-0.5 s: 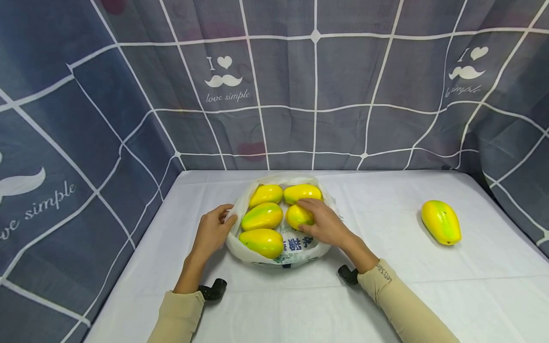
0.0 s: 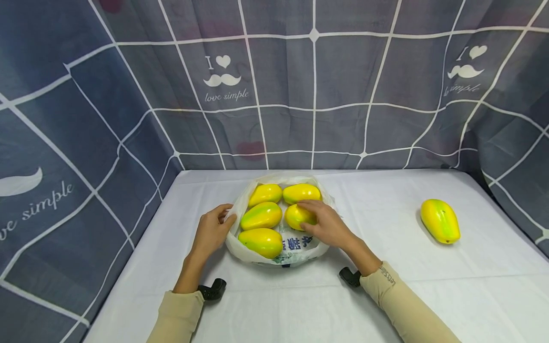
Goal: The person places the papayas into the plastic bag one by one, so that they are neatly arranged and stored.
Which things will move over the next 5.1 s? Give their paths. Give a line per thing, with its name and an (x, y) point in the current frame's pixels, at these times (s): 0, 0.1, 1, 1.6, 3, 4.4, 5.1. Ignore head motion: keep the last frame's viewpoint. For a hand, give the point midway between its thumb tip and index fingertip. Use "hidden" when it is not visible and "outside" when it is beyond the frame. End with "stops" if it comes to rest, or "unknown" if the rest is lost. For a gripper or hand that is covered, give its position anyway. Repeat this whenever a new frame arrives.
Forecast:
right hand: (296, 215) (297, 215) (300, 212) (322, 213) (389, 213) (435, 210) (439, 205)

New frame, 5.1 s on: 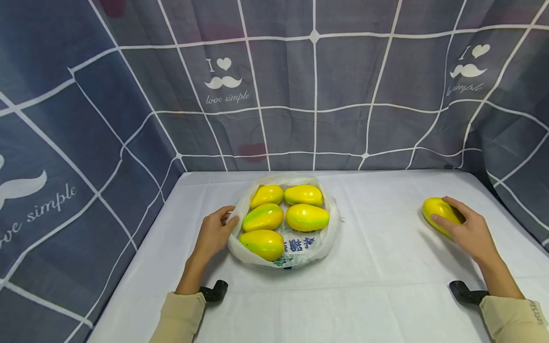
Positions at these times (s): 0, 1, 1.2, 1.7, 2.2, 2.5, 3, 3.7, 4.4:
yellow-green papaya: (443, 217) (440, 218) (439, 218) (439, 219) (439, 218) (439, 219) (440, 220) (440, 220) (424, 224)
right hand: (442, 206) (441, 206) (441, 206) (441, 209) (440, 209) (441, 209) (443, 209) (441, 211) (427, 215)

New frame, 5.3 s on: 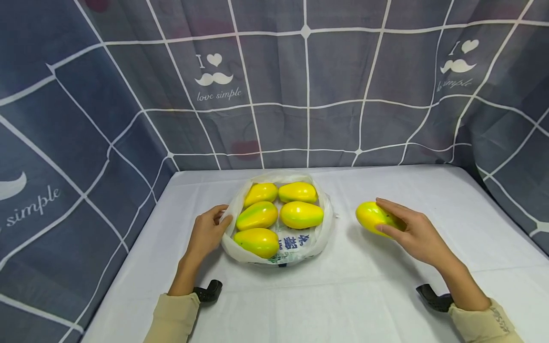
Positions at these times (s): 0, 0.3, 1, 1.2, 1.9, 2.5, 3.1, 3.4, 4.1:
yellow-green papaya: (377, 219) (366, 218) (327, 221) (314, 221) (288, 228) (295, 238) (299, 240) stops
right hand: (378, 216) (365, 216) (326, 222) (313, 224) (285, 232) (289, 240) stops

